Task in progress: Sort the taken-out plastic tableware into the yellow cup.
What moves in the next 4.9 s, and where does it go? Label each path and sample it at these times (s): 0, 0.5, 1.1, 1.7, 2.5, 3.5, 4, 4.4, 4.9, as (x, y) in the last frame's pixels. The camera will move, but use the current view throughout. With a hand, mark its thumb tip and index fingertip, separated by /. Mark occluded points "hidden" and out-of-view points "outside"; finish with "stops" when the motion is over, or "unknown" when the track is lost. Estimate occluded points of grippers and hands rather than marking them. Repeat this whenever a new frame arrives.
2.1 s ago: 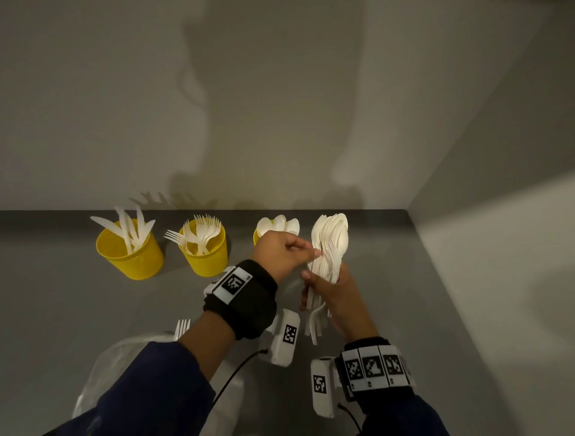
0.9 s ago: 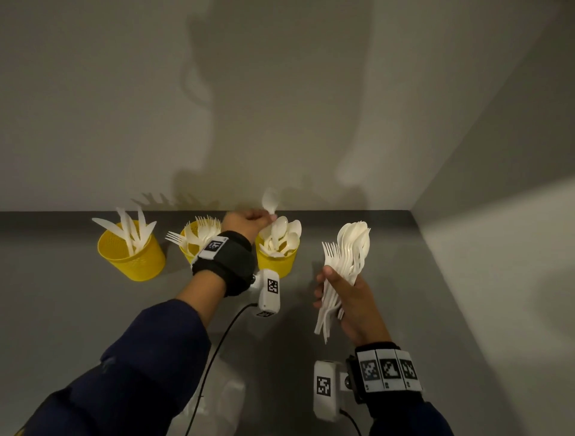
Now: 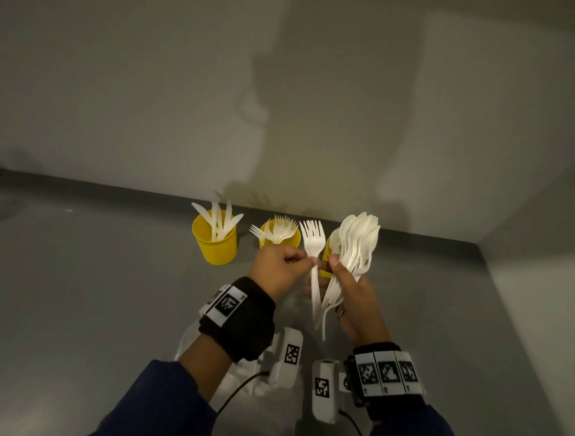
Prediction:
bunch of white plastic cutlery: (349, 261) (341, 263) (373, 268) (427, 285) (404, 277) (416, 289) (415, 286) (408, 285) (430, 293)
white plastic fork: (314, 256) (277, 219) hidden hidden hidden hidden hidden hidden hidden
white plastic spoon: hidden (333, 242) (352, 246) (348, 228) hidden hidden hidden hidden hidden
stack of white plastic spoons: hidden hidden hidden hidden (406, 267) (353, 206) (341, 237) hidden hidden
white plastic spoon: hidden hidden hidden hidden hidden (407, 267) (405, 264) (394, 256) (344, 212)
left hand: (316, 258)/(314, 270) (280, 218)/(275, 217) (362, 253)/(358, 267) (357, 230)/(351, 231) (405, 276)/(404, 268) (353, 207)/(358, 213) (353, 246)/(339, 234) (393, 254)/(387, 246) (349, 217)/(347, 207)
right hand: (331, 258)/(322, 249) (326, 260)/(318, 255) (357, 266)/(343, 260) (409, 282)/(396, 274) (377, 289)/(382, 283) (399, 292)/(396, 287) (397, 289)/(392, 284) (388, 284)/(384, 282) (410, 284)/(408, 280)

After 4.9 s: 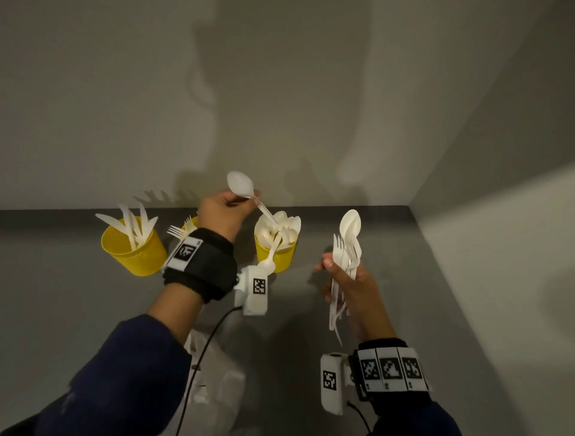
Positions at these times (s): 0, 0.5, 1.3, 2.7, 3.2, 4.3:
bunch of white plastic cutlery: (344, 263) (342, 261) (345, 270) (338, 271) (266, 265) (227, 254)
white plastic spoon: (253, 197) (271, 229) hidden hidden hidden hidden
white plastic fork: (337, 263) (334, 261) (339, 272) (329, 275) (250, 274) (188, 232)
left hand: (258, 201)/(256, 192) (276, 234)/(269, 229) (269, 286)/(287, 279) (282, 240)/(266, 216) (245, 279)/(249, 263) (202, 226)/(197, 214)
right hand: (325, 259)/(323, 254) (324, 257)/(320, 259) (327, 266)/(324, 265) (314, 276)/(313, 266) (245, 264)/(238, 251) (214, 248)/(200, 256)

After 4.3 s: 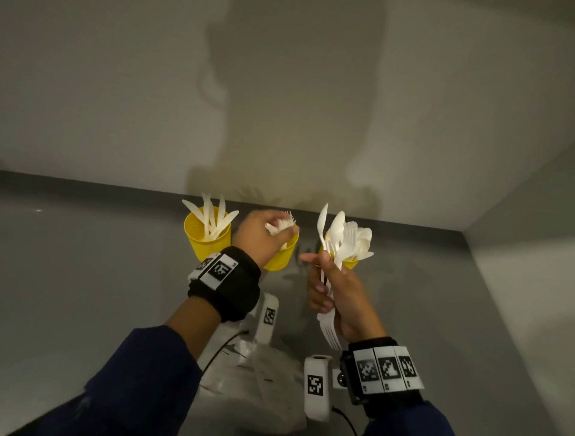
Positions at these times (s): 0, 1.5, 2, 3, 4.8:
bunch of white plastic cutlery: (332, 261) (413, 292) (365, 291) hidden hidden
white plastic spoon: (322, 234) (344, 239) hidden hidden hidden
white plastic fork: hidden (419, 268) (363, 267) (272, 221) hidden
white plastic fork: (326, 310) (413, 317) (374, 321) hidden hidden
left hand: (296, 227)/(289, 216) (345, 254)/(326, 229) (336, 254)/(337, 246) (274, 217)/(275, 207) unknown
right hand: (323, 253)/(302, 258) (412, 267)/(397, 263) (360, 267)/(357, 258) (319, 266)/(322, 249) unknown

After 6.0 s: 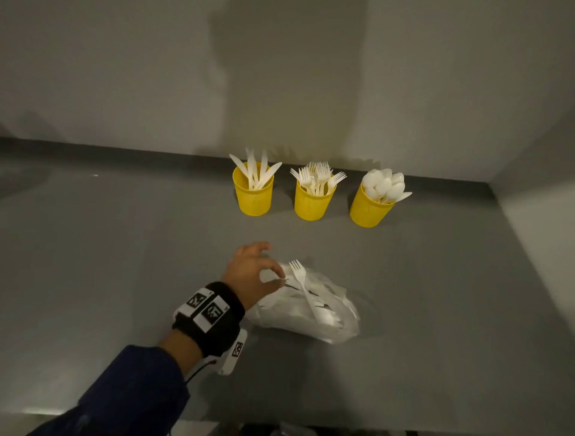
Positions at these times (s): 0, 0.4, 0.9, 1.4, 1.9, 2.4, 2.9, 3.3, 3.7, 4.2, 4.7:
clear plastic bag: hidden hidden (288, 301) (305, 287) (306, 287) (296, 281) (287, 275) (293, 277) (243, 273) (214, 269) (214, 269)
large bunch of white plastic cutlery: (305, 304) (305, 304) (291, 294) (309, 291) (298, 292) (292, 284) (349, 248) (397, 251) (378, 236) (328, 249) (366, 244)

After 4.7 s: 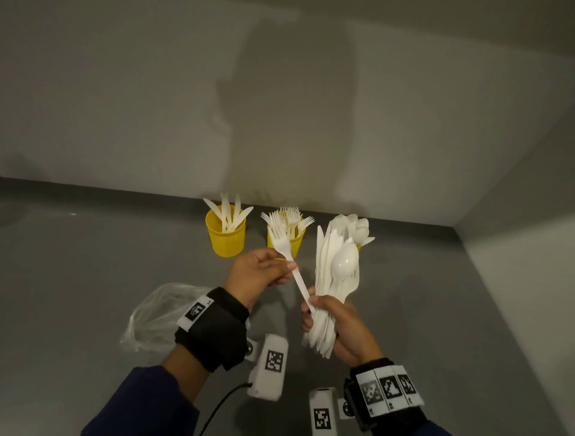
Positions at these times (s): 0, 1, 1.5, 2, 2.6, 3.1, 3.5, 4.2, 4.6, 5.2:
large bunch of white plastic cutlery: (331, 288) (339, 253) (317, 258) (312, 253) (303, 250) (305, 246) (305, 250) (307, 249) (310, 243) (317, 240)
few white plastic knives: hidden hidden (306, 241) (285, 232) (222, 199) hidden hidden hidden hidden hidden
white plastic knife: hidden hidden hidden (302, 228) (294, 234) (292, 232) (289, 235) (265, 208) (284, 241) (216, 196)
white plastic fork: hidden hidden hidden hidden hidden hidden hidden (266, 193) (289, 229) (297, 233)
left hand: (292, 267)/(290, 263) (326, 240)/(322, 241) (313, 254)/(307, 243) (291, 242)/(291, 235) (226, 202)/(215, 196) (296, 241)/(293, 236) (298, 249)/(291, 242) (268, 210)/(265, 209) (287, 245)/(280, 240) (217, 198)/(212, 195)
right hand: (308, 302)/(304, 295) (317, 266)/(318, 260) (297, 268)/(292, 257) (296, 246)/(285, 247) (288, 254)/(285, 256) (289, 250)/(282, 260) (291, 256)/(278, 259) (287, 251)/(281, 256) (289, 243)/(286, 241) (295, 242)/(297, 241)

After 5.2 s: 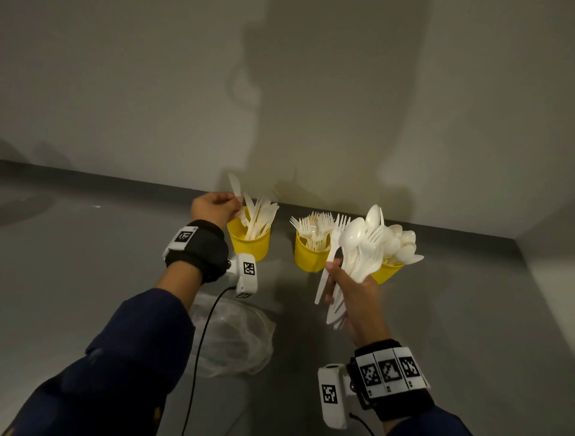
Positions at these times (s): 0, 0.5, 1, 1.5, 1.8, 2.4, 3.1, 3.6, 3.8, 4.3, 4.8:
large bunch of white plastic cutlery: (357, 263) (350, 217) (351, 260) (355, 271) (357, 272) (349, 269) (401, 273) (467, 298) (464, 290) (316, 225) (276, 224)
white plastic spoon: hidden hidden hidden (330, 260) (327, 259) (272, 217) (331, 222) (384, 241) (389, 254) hidden hidden
white plastic knife: hidden hidden hidden hidden hidden (327, 265) (381, 266) (435, 288) (438, 276) (293, 217) (247, 225)
left hand: (241, 202)/(236, 197) (272, 230)/(268, 219) (324, 259)/(322, 255) (334, 267)/(335, 276) (328, 263)/(336, 270) (278, 223)/(278, 225) (332, 226)/(328, 223) (388, 245)/(380, 245) (392, 264)/(383, 245) (247, 265)/(244, 259) (201, 255)/(197, 253)
right hand: (329, 263)/(332, 261) (329, 218)/(333, 222) (319, 264)/(326, 261) (322, 280)/(324, 263) (329, 272)/(326, 258) (323, 269)/(323, 262) (378, 266)/(383, 257) (434, 288)/(439, 288) (431, 279)/(435, 281) (293, 220)/(288, 229) (251, 224)/(256, 224)

